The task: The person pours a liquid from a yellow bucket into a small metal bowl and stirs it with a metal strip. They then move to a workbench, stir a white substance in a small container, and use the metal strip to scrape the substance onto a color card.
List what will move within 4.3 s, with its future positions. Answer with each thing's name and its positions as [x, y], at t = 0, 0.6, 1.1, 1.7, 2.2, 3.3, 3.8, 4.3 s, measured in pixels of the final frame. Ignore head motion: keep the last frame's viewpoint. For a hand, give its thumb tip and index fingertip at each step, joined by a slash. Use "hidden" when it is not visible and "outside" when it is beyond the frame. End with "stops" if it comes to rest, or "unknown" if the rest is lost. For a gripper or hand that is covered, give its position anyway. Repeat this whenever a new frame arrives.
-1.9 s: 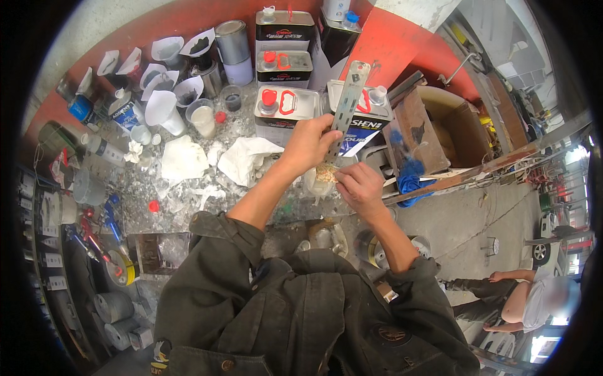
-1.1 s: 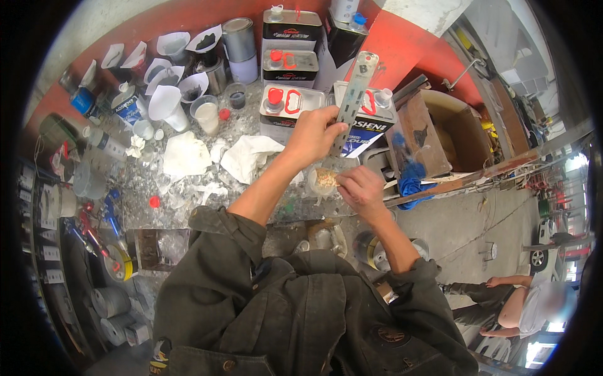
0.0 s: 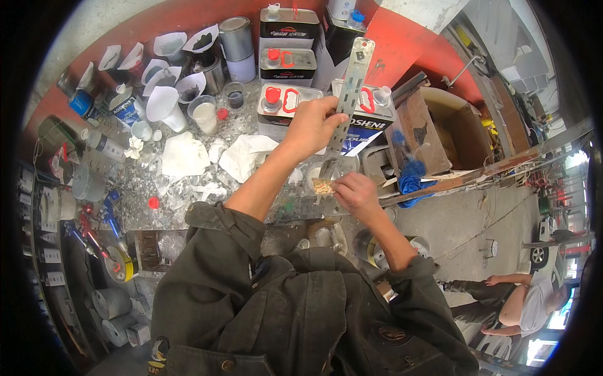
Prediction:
slotted metal mixing strip: [349, 102] [344, 100] [341, 100] [340, 136] [338, 133] [351, 113] [352, 106] [352, 108]
small tan brush: [324, 187] [323, 188] [323, 188] [327, 188] [329, 184] [323, 185] [322, 187] [330, 174]
left hand: [345, 119]/[337, 116] [342, 117]/[335, 113] [340, 116]/[334, 113] [331, 158]/[326, 153] [332, 150]/[323, 149] [347, 126]/[336, 126] [348, 118]/[336, 119] [347, 123]/[335, 124]

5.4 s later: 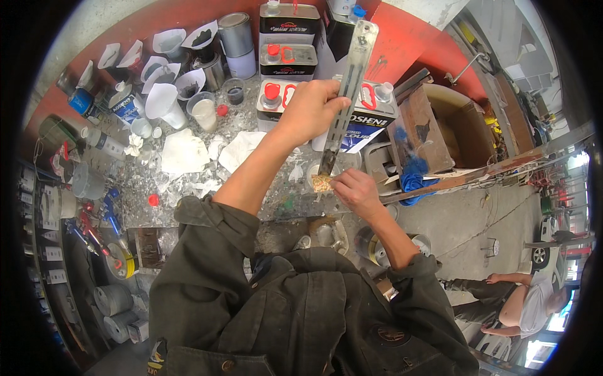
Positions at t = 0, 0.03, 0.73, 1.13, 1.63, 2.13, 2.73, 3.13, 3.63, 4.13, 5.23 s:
slotted metal mixing strip: [348, 94] [347, 93] [339, 139] [342, 139] [340, 138] [345, 127] [356, 112] [355, 111] [352, 107] [351, 103] [349, 110]
small tan brush: [323, 183] [323, 183] [328, 185] [329, 187] [335, 181] [334, 182] [330, 174] [328, 173] [323, 179] [321, 184] [324, 191]
left hand: [346, 103]/[336, 104] [346, 103]/[336, 103] [333, 151]/[322, 151] [336, 151]/[323, 149] [334, 152]/[322, 151] [337, 146]/[326, 146] [346, 133]/[336, 133] [348, 128]/[336, 128] [346, 122]/[333, 124] [347, 116]/[335, 117] [344, 125]/[330, 125]

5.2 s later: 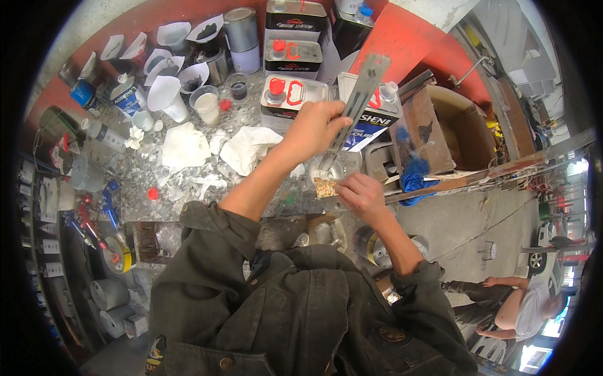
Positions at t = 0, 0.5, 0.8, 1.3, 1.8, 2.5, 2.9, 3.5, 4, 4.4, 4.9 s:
slotted metal mixing strip: [354, 108] [344, 134] [356, 112] [356, 107] [353, 102] [352, 99] [350, 98] [347, 96] [346, 95] [347, 97] [350, 97]
small tan brush: [326, 188] [326, 191] [332, 176] [332, 169] [327, 175] [329, 177] [330, 176] [333, 169] [326, 180] [330, 177] [329, 174]
left hand: [349, 122]/[335, 122] [336, 149]/[324, 147] [347, 131]/[334, 129] [347, 124]/[337, 124] [348, 119]/[338, 119] [349, 113]/[336, 114] [348, 112]/[338, 112] [345, 112]/[333, 113] [344, 108]/[333, 110] [343, 112]/[333, 113] [345, 113]/[338, 113]
right hand: [341, 193]/[341, 190] [342, 199]/[339, 192] [346, 185]/[346, 180] [345, 178]/[344, 174] [342, 180]/[341, 177] [344, 182]/[343, 179] [344, 184]/[343, 181] [346, 181]/[346, 175] [340, 186]/[340, 183] [344, 184]/[345, 180] [343, 180]/[342, 176]

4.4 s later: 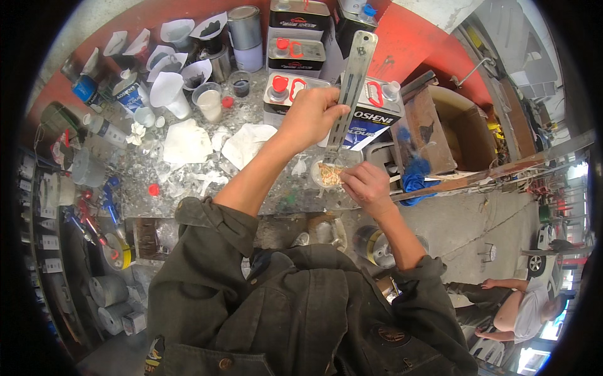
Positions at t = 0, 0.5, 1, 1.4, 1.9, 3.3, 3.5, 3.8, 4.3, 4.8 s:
slotted metal mixing strip: [349, 95] [352, 95] [357, 98] [357, 98] [355, 96] [341, 130] [354, 113] [357, 105] [354, 104] [354, 98]
small tan brush: [332, 175] [330, 171] [335, 161] [330, 171] [327, 180] [330, 185] [335, 167] [330, 169] [328, 174] [324, 177]
left hand: [345, 110]/[335, 111] [347, 111]/[340, 111] [349, 114]/[343, 114] [355, 112]/[341, 112] [349, 107]/[343, 106] [336, 145]/[327, 142] [347, 130]/[339, 126] [350, 122]/[340, 119] [350, 116]/[339, 114] [350, 111]/[338, 109]
right hand: [345, 182]/[346, 178] [344, 178]/[343, 174] [349, 170]/[349, 165] [344, 177]/[343, 173] [341, 185]/[340, 181] [342, 192]/[342, 186] [348, 177]/[348, 172] [345, 176]/[344, 172] [342, 180]/[342, 176] [339, 181]/[338, 178]

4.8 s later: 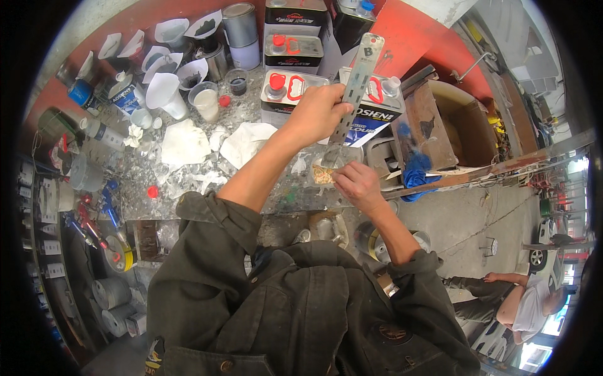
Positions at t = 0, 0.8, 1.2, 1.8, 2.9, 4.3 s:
slotted metal mixing strip: [353, 95] [357, 93] [358, 90] [360, 83] [359, 85] [346, 121]
small tan brush: [324, 175] [331, 172] [331, 170] [328, 177] [334, 169] [332, 184]
left hand: [350, 108]/[338, 106] [352, 106]/[345, 102] [351, 103]/[347, 98] [357, 92]/[352, 87] [357, 93]/[348, 90] [338, 138]/[334, 132]
right hand: [339, 179]/[339, 176] [344, 178]/[344, 174] [345, 177]/[345, 174] [343, 181]/[342, 177] [347, 178]/[348, 173] [347, 193]/[348, 186]

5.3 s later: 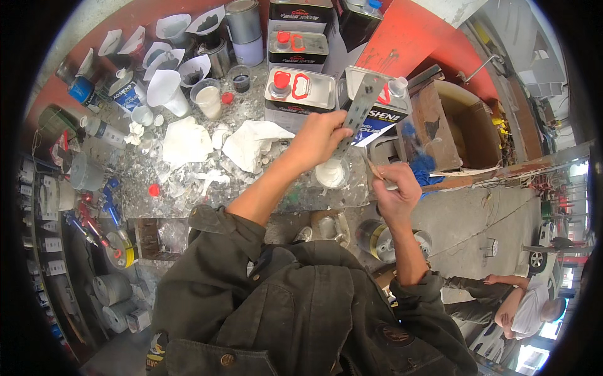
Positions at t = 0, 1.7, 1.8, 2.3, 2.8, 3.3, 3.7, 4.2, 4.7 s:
slotted metal mixing strip: [358, 113] [365, 98] [365, 98] [367, 94] [364, 91] [366, 89] [368, 88] [367, 86] [354, 118]
small tan brush: [375, 170] [337, 169] [340, 166] [340, 167] [339, 170] [336, 174] [334, 177] [333, 177] [339, 177]
left hand: [348, 134]/[339, 130] [359, 116]/[350, 113] [358, 116]/[350, 112] [360, 112]/[351, 108] [357, 106]/[352, 100] [361, 102]/[354, 98] [366, 100]/[356, 96] [365, 98]/[355, 92] [348, 134]/[341, 127]
right hand: [376, 177]/[379, 172] [351, 176]/[351, 170] [353, 175]/[353, 169] [353, 175]/[353, 169] [353, 179]/[354, 173] [349, 183]/[348, 177] [348, 185]/[346, 179] [346, 184]/[346, 180] [353, 187]/[353, 181]

